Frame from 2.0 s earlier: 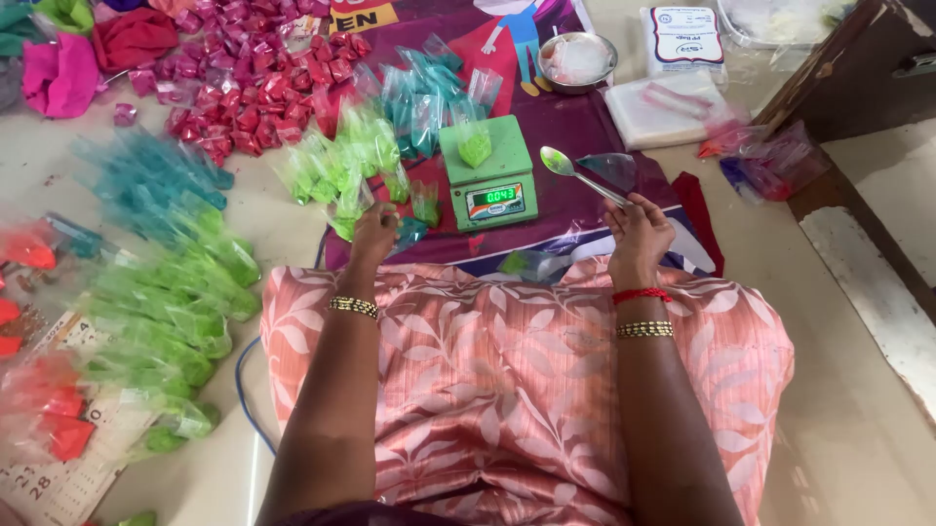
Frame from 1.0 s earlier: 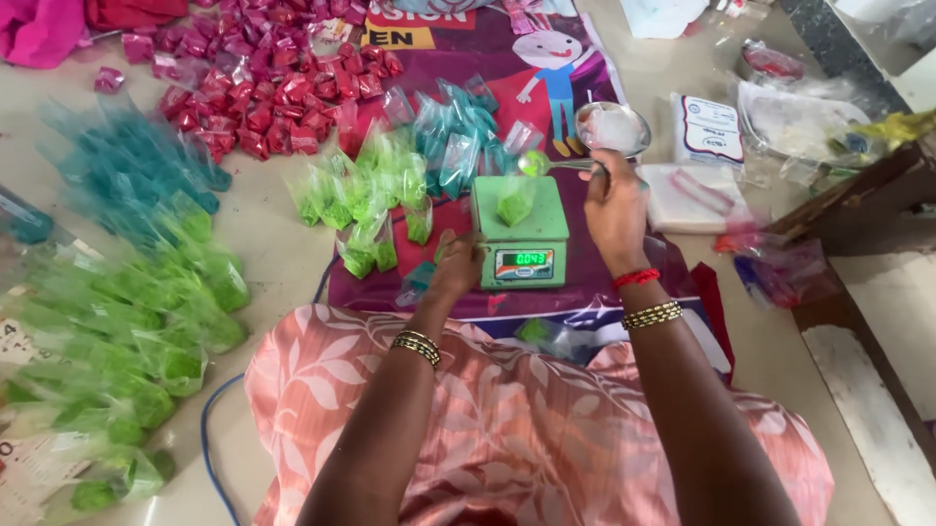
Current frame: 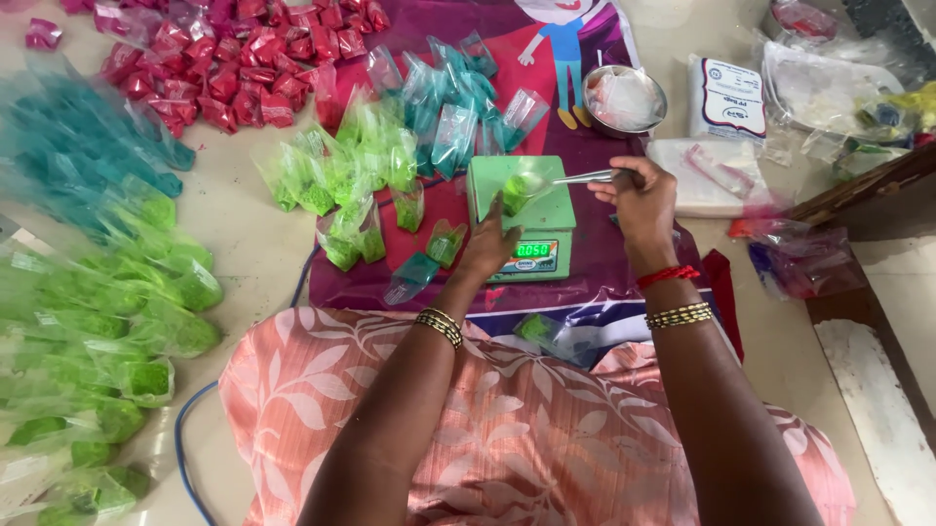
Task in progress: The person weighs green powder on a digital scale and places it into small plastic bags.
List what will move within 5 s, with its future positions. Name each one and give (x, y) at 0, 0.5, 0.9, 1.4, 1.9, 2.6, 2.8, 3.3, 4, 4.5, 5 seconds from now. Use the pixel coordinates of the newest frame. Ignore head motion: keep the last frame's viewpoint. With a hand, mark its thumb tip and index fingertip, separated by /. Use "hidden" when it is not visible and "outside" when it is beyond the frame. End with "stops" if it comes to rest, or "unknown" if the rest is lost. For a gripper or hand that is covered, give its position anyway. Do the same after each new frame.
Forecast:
metal spoon: (563, 181) (604, 175) (653, 224) (674, 236) (657, 246) (662, 254) (661, 251) (655, 252) (667, 246) (676, 237) (677, 230)
small bag of green powder: (516, 191) (517, 191) (517, 191) (519, 178) (372, 214) hidden hidden hidden hidden hidden hidden
small bag of green powder: hidden hidden hidden hidden hidden hidden (285, 186) (273, 258) (287, 254) (506, 177) (527, 182)
left hand: (521, 228)/(495, 190) (501, 225)/(480, 189) (484, 220)/(475, 190) (534, 180)/(527, 154) (342, 176)/(348, 177) (265, 188)/(275, 163) (259, 182)/(264, 178) (273, 259)/(261, 248) (278, 243)/(280, 247) (503, 153)/(499, 153) (527, 181)/(530, 157)
right hand: (617, 170)/(610, 161) (670, 193)/(666, 185) (720, 260)/(717, 251) (734, 271)/(731, 262) (715, 289)/(716, 280) (721, 296)/(718, 291) (721, 292)/(721, 287) (712, 293)/(715, 287) (725, 283)/(727, 278) (738, 274)/(735, 266) (739, 265)/(735, 257)

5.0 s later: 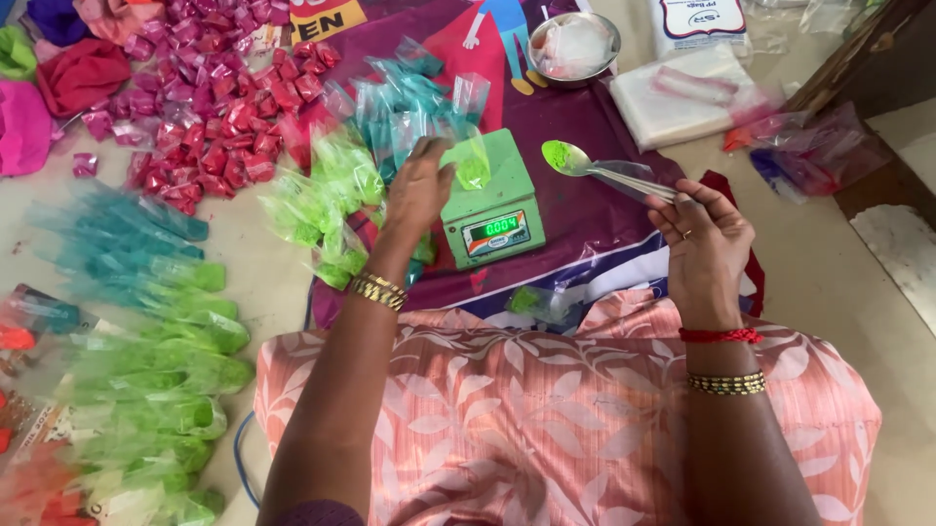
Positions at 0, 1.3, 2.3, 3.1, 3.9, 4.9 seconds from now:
metal spoon: (608, 174) (535, 208) (410, 248) (448, 134) (466, 145) (490, 146)
left hand: (453, 166)/(449, 142) (403, 226)/(402, 219) (416, 224)/(420, 211) (421, 223)/(414, 212) (473, 195)/(453, 167) (484, 200)/(465, 166)
right hand: (685, 195)/(681, 186) (608, 216)/(603, 210) (428, 257)/(418, 248) (498, 133)/(474, 115) (499, 128)/(485, 119) (525, 124)/(511, 117)

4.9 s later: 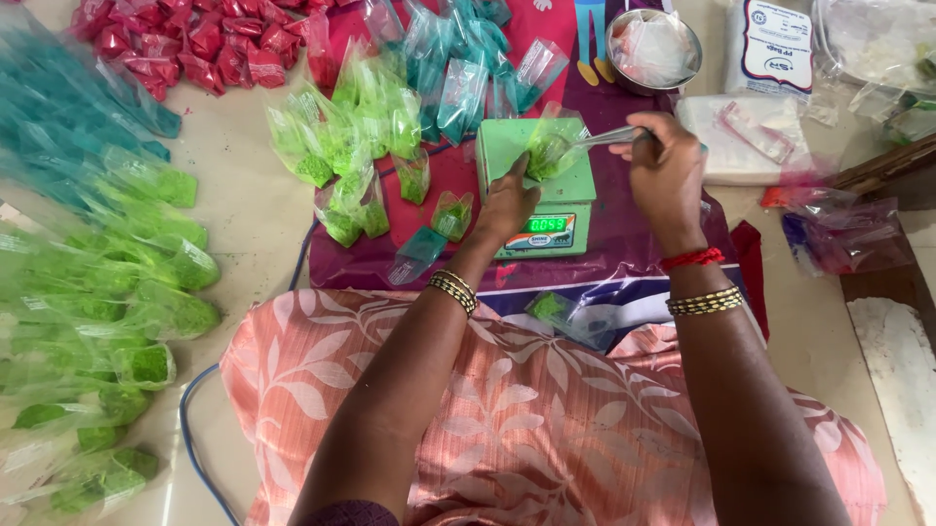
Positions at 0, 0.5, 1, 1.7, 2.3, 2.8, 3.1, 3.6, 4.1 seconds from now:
metal spoon: (592, 142) (619, 141) (552, 204) (485, 213) (681, 230) (719, 246) (698, 247) (699, 261) (692, 261)
small bag of green powder: (550, 152) (540, 152) (540, 152) (540, 152) (540, 152) (541, 148) (449, 171) (178, 126) (179, 139)
left hand: (537, 190)/(524, 150) (467, 161)/(464, 152) (456, 189)/(452, 192) (447, 192)/(454, 183) (446, 176)/(448, 163) (543, 130)/(540, 132) (443, 157)/(429, 140) (152, 103)/(155, 94) (313, 162)/(296, 160)
right hand: (640, 132)/(626, 119) (692, 157)/(686, 149) (621, 218)/(614, 209) (519, 227)/(513, 211) (756, 279)/(751, 265) (792, 296)/(790, 285) (765, 298)/(769, 291) (752, 314)/(742, 300) (764, 311)/(747, 302)

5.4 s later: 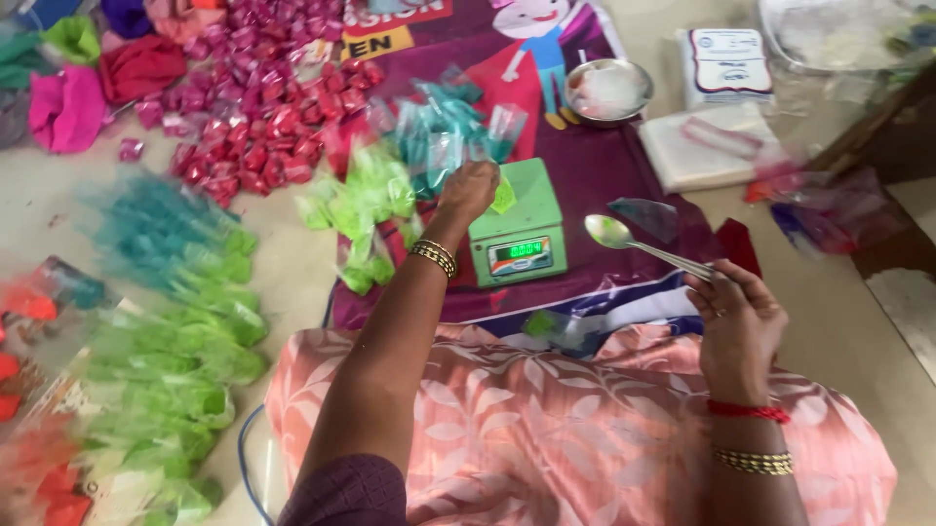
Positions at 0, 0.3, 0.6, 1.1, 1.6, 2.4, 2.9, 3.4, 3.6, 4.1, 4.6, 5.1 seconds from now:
metal spoon: (646, 248) (652, 242) (651, 244) (642, 249) (633, 249) (496, 133) (484, 161) (508, 165) (529, 157) (547, 142) (581, 177) (600, 192)
small bag of green powder: (499, 191) (507, 189) (493, 176) (493, 176) (493, 176) (493, 176) (487, 190) (491, 188) (489, 184) (478, 181) stops
left hand: (493, 175)/(493, 178) (499, 178)/(500, 169) (435, 237)/(436, 228) (415, 261)/(415, 257) (422, 268)/(422, 261) (453, 256)/(454, 247) (484, 224)/(470, 196) (498, 224)/(475, 194) (492, 221)/(471, 193) (472, 211)/(457, 187) (448, 216)/(443, 198) (446, 193)/(440, 169)
right hand: (723, 274)/(718, 265) (728, 267)/(723, 258) (725, 272)/(720, 261) (706, 272)/(703, 264) (696, 274)/(695, 264) (539, 113)/(529, 102) (510, 142)/(496, 131) (544, 141)/(532, 129) (571, 139)/(566, 131) (602, 141)/(603, 135) (648, 195)/(647, 189) (668, 215)/(666, 207)

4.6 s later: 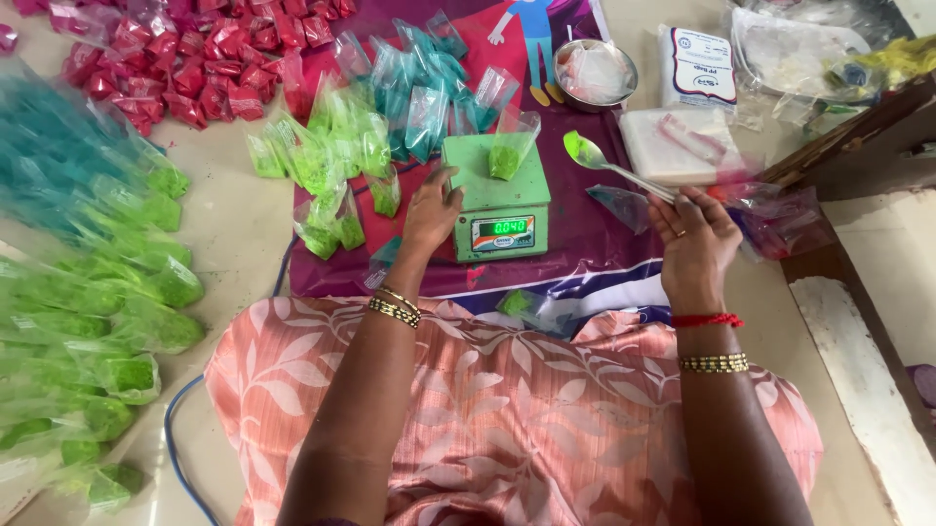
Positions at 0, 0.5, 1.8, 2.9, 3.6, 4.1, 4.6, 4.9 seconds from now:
metal spoon: (619, 169) (634, 187) (625, 208) (635, 208) (652, 190) (586, 214) (480, 215) (460, 210)
small bag of green powder: hidden hidden (256, 161) (269, 242) (495, 166) (501, 159) stops
left hand: (461, 189)/(454, 168) (471, 165)/(470, 138) (205, 176)/(206, 162) (257, 226)/(263, 225) (490, 141)/(489, 143) (415, 188)/(414, 186) (424, 207)/(425, 199) (422, 207)/(428, 197)
right hand: (685, 198)/(683, 192) (698, 219)/(695, 211) (695, 246)/(684, 238) (694, 245)/(697, 238) (717, 221)/(714, 213) (654, 230)/(650, 222) (534, 220)/(530, 213) (497, 210)/(488, 198)

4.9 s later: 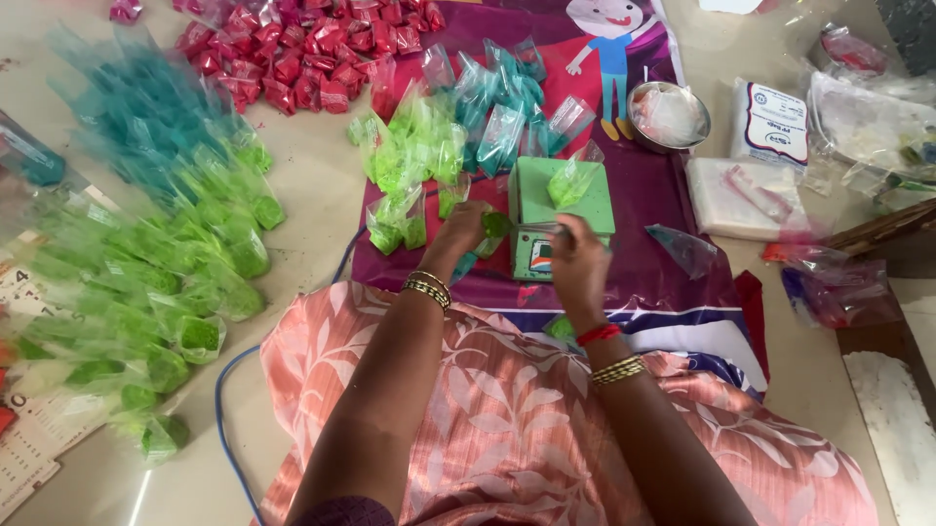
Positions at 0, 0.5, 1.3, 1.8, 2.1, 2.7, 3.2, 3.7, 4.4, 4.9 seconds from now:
metal spoon: (529, 226) (568, 218) (719, 256) (704, 191) (640, 159) (607, 168) (619, 177) (643, 174) (585, 215) (538, 226)
left hand: (484, 219)/(491, 209) (497, 214)/(490, 206) (482, 211)/(483, 201) (514, 222)/(517, 213) (518, 219)/(520, 210) (536, 215)/(535, 201) (566, 225)/(560, 192) (529, 206)/(528, 187) (491, 219)/(492, 212) (493, 217)/(497, 209)
right hand: (567, 233)/(560, 220) (620, 244)/(618, 227) (779, 303)/(774, 294) (765, 227)/(771, 214) (677, 168)/(671, 141) (639, 162)/(632, 144) (666, 168)/(661, 154) (710, 184)/(709, 180) (647, 225)/(646, 218) (563, 230)/(559, 219)

